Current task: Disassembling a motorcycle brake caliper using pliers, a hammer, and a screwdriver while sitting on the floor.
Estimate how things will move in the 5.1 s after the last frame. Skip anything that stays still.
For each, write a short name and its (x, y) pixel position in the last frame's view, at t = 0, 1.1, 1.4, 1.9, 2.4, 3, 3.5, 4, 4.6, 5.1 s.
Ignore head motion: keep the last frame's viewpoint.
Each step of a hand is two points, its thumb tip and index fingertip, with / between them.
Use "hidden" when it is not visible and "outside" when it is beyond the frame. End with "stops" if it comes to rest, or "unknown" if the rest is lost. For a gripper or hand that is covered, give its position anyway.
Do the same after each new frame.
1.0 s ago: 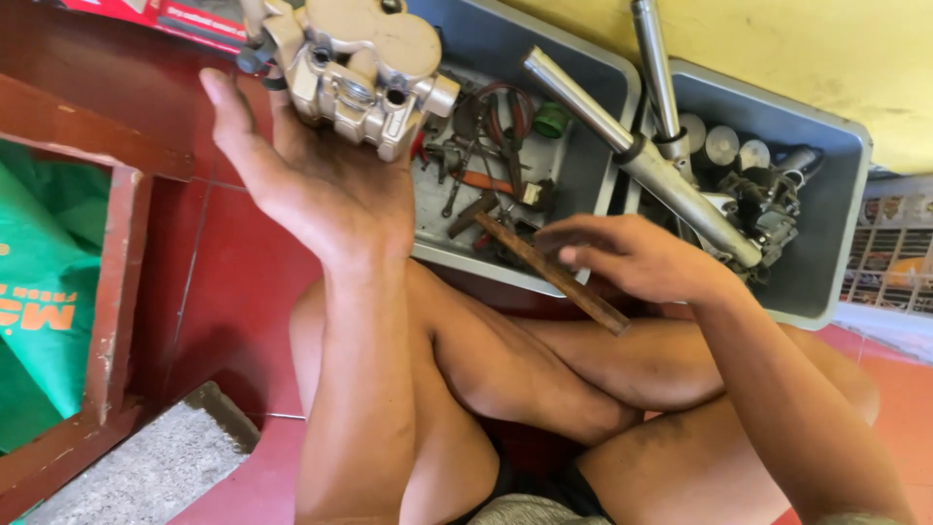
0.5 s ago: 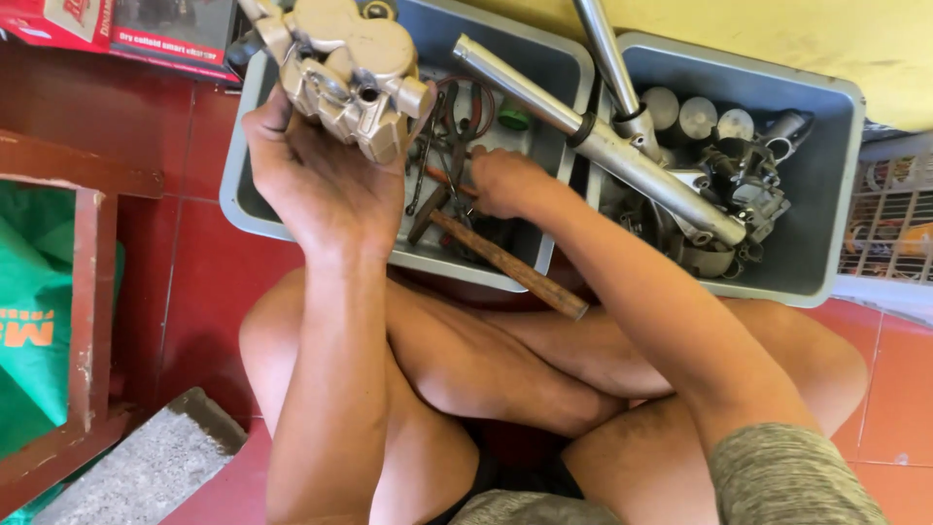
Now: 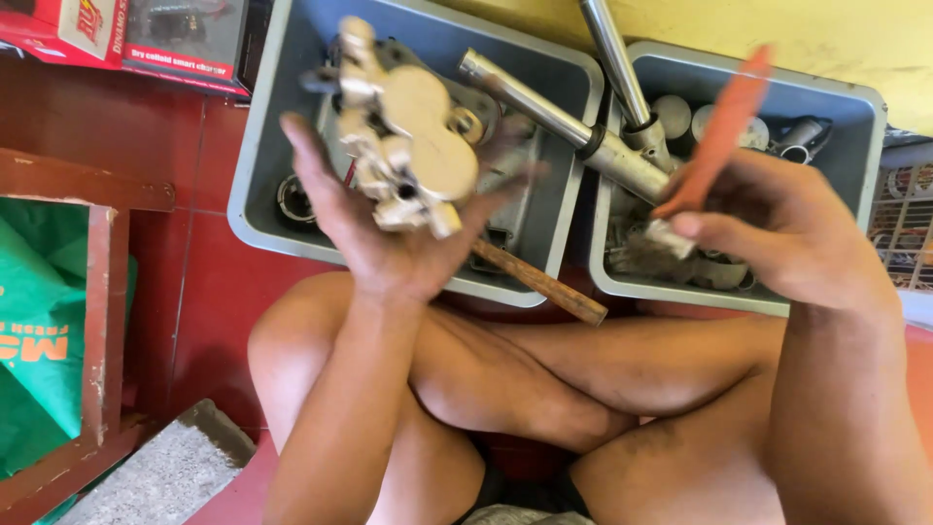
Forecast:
gold brake caliper: (408, 139) (594, 180) (593, 181) (591, 182) (588, 178) (571, 177) (552, 199) (549, 189) (668, 212) (666, 239)
orange-handled brush: (707, 160) (697, 233) (681, 211) (713, 180) (711, 193) (689, 198) (657, 196) (684, 188) outside (877, 158)
left hand: (289, 126)/(430, 74) (582, 151)/(598, 111) (574, 152)/(596, 115) (577, 152)/(596, 116) (571, 148)/(597, 110) (540, 144)/(566, 111) (533, 167)/(512, 146) (544, 153)/(510, 131) (704, 239)/(693, 164) (673, 224)/(678, 193)
right hand: (682, 233)/(669, 204) (645, 207)/(655, 189) (637, 212)/(645, 188) (666, 192)/(671, 169) (651, 199)/(657, 177) (642, 235)/(647, 224) (619, 224)/(610, 229) (647, 224)/(642, 227) outside/(932, 156) (818, 164)/(807, 154)

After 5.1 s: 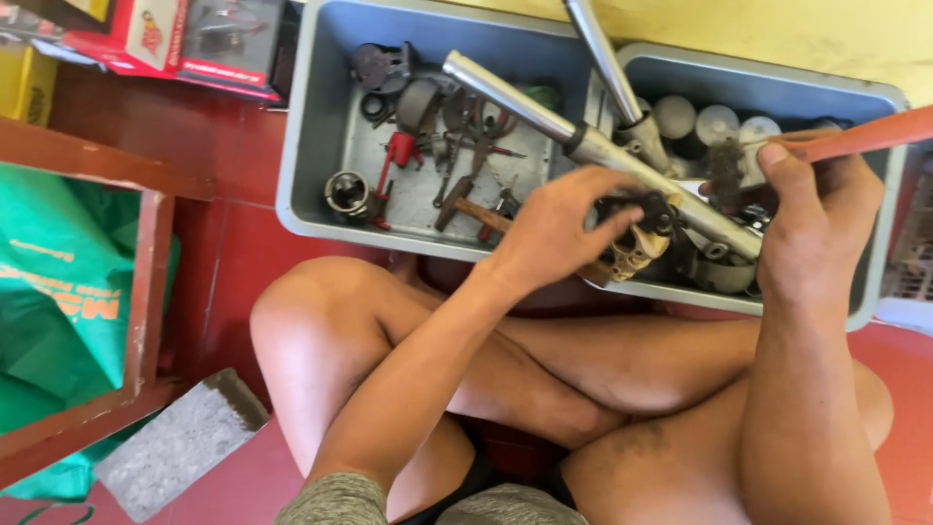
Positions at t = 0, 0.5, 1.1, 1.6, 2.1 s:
gold brake caliper: (639, 238) (665, 233) stops
orange-handled brush: (824, 147) (564, 229) (565, 184) (555, 171) (552, 166)
small gray metal part: (439, 149) hidden hidden hidden (331, 72)
left hand: (630, 218)/(635, 188) (446, 132)/(405, 108) (447, 156)/(426, 129) (458, 161)/(445, 127) (318, 61)/(305, 31)
right hand: (780, 158)/(772, 149) (540, 251)/(550, 239) (537, 208)/(559, 215) (537, 201)/(559, 210) (541, 199)/(547, 182)

